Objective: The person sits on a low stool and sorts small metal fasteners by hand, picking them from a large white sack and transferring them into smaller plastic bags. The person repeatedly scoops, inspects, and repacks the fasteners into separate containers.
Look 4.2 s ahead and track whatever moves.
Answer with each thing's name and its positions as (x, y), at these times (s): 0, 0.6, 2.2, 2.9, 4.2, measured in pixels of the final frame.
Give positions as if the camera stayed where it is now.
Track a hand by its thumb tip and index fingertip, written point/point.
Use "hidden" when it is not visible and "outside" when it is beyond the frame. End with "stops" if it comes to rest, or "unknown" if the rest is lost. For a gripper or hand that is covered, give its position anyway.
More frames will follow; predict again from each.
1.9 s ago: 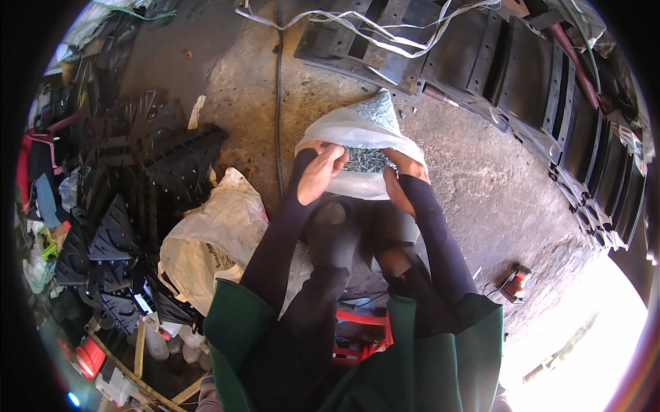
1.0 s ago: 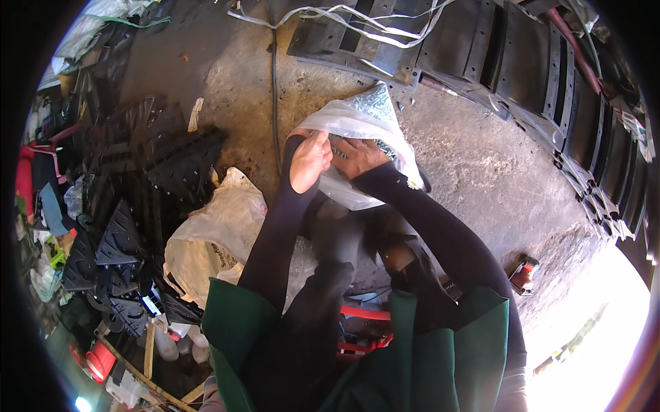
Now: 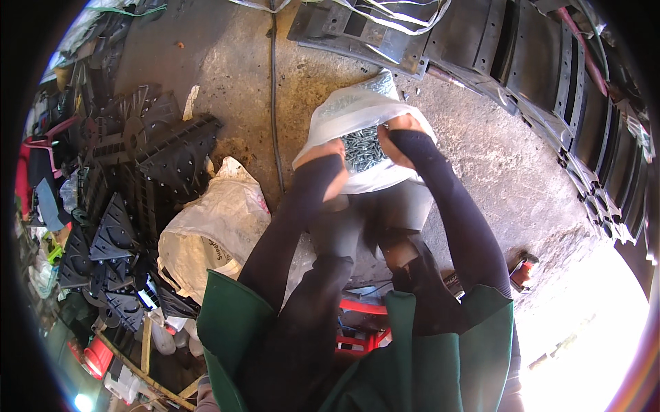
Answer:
left hand: (341, 156)/(339, 156) (355, 112)/(357, 116) (356, 134)/(363, 138) (355, 141)/(361, 144) (341, 139)/(357, 140)
right hand: (384, 135)/(379, 125) (375, 166)/(363, 157) (394, 132)/(373, 125) (393, 147)/(375, 140) (400, 154)/(394, 149)

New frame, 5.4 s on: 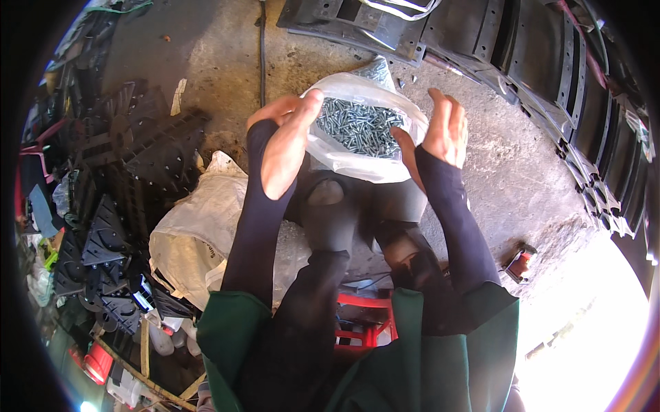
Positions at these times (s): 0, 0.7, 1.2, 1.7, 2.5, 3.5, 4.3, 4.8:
left hand: (319, 101)/(314, 109) (307, 113)/(298, 130) (356, 159)/(353, 142) (344, 165)/(344, 161) (345, 155)/(341, 145) (357, 131)/(363, 158) (349, 167)/(364, 164) (347, 165)/(360, 168)
right hand: (411, 120)/(426, 105) (411, 128)/(420, 113) (414, 134)/(407, 119) (384, 146)/(385, 143) (379, 150)/(381, 136) (372, 160)/(374, 153) (385, 145)/(381, 139) (371, 137)/(368, 131)

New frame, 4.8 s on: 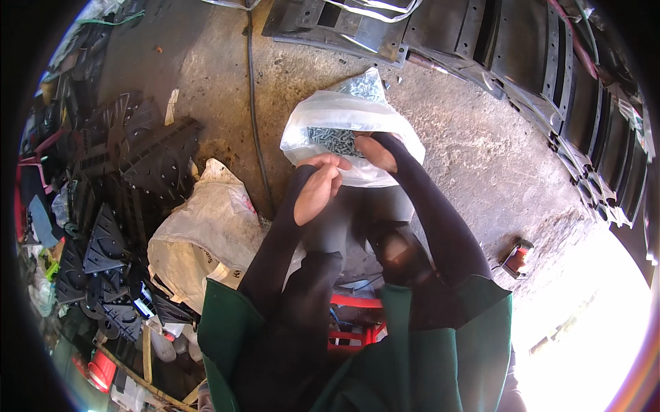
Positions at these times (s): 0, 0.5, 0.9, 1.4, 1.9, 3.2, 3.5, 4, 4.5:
handful of silver screws: hidden (357, 146) (364, 144) (364, 145) (362, 145) (385, 140) (389, 147) hidden hidden
left hand: (335, 168)/(347, 170) (348, 172)/(340, 171) (348, 168)/(345, 162) (353, 157)/(352, 147) (346, 160)/(346, 146) (320, 161)/(319, 159) (332, 157)/(346, 155) (321, 147)/(338, 148) (307, 160)/(322, 146)
right hand: (359, 139)/(356, 134) (357, 126)/(349, 128) (382, 128)/(361, 122) (388, 138)/(360, 130) (378, 154)/(362, 132) (384, 142)/(383, 124) (379, 155)/(372, 136) (381, 148)/(375, 134) (344, 143)/(338, 133)

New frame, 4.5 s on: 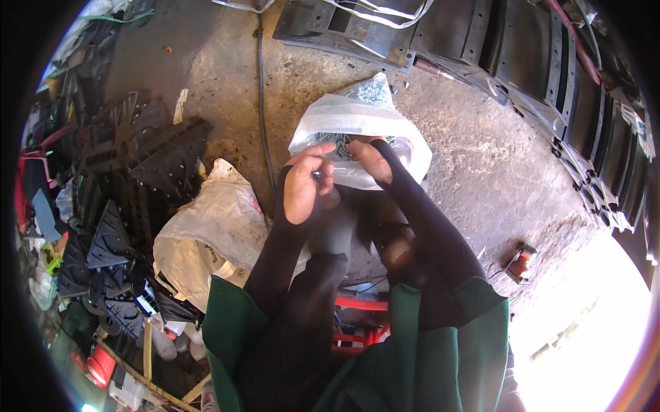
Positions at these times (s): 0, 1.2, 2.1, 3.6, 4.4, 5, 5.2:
handful of silver screws: hidden (356, 151) (362, 154) (366, 152) (372, 154) (384, 143) (384, 140)
left hand: (316, 162)/(330, 148) (341, 160)/(340, 158) (338, 151)/(346, 159) (357, 158)/(355, 169) (343, 156)/(347, 159) (323, 152)/(331, 154) (325, 155)/(333, 157)
right hand: (351, 146)/(346, 136) (366, 135)/(352, 127) (386, 145)/(364, 129) (395, 145)/(366, 130) (380, 159)/(370, 138) (385, 143)/(388, 133) (381, 141)/(382, 133)

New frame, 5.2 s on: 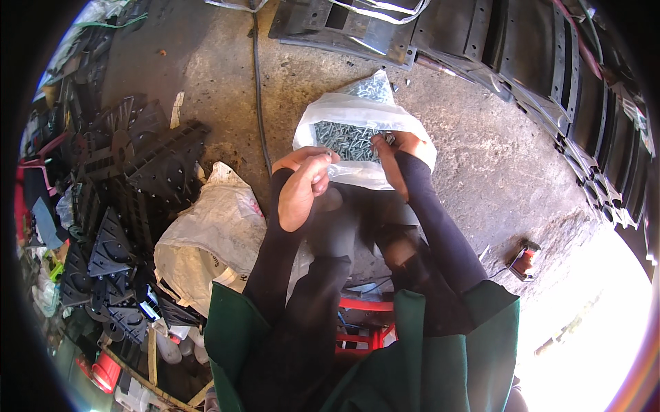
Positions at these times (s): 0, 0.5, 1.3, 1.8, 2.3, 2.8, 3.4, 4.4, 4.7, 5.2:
clear plastic bag of nuts: hidden hidden hidden hidden (279, 271) (293, 275) (265, 327) (214, 130) (282, 89) (281, 100)
left hand: (326, 157)/(334, 159) (336, 162)/(342, 167) (339, 184)/(351, 195) (342, 167)/(361, 185) (276, 309)/(291, 302) (298, 293)/(307, 297) (241, 343)/(254, 348) (226, 79)/(234, 124) (225, 105)/(197, 101) (219, 122)/(223, 139)
right hand: (383, 141)/(384, 132) (378, 148)/(371, 136) (360, 198)/(347, 190) (366, 199)/(351, 184) (412, 189)/(408, 169) (519, 287)/(520, 277) (510, 327)/(508, 312) (291, 183)/(307, 139) (304, 133)/(321, 144) (306, 151)/(320, 169)

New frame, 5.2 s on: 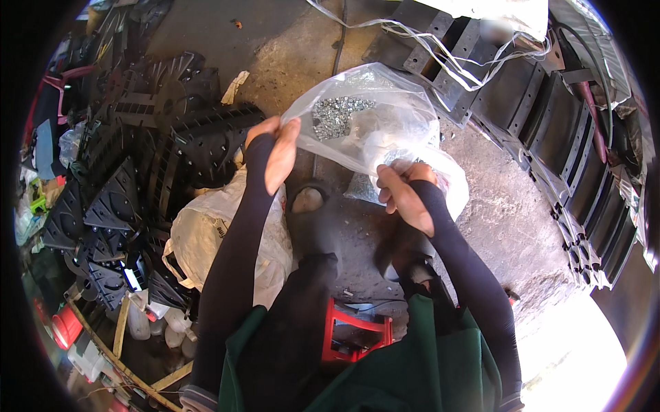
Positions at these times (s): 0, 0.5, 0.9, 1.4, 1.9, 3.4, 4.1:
clear plastic bag of nuts: (359, 118) (352, 141) (346, 130) (344, 145) (342, 136) (360, 133) (365, 132)
left hand: (299, 117)/(294, 133) (287, 137)/(292, 161) (365, 178)/(360, 187) (295, 170)/(273, 150) (301, 159)/(309, 161) (319, 161)/(326, 166) (324, 154)/(336, 153)
right hand: (377, 171)/(379, 189) (386, 180)/(400, 152) (341, 218)/(337, 206) (350, 203)/(359, 172) (393, 80)/(399, 86) (365, 135)/(366, 132) (379, 120)/(381, 116)

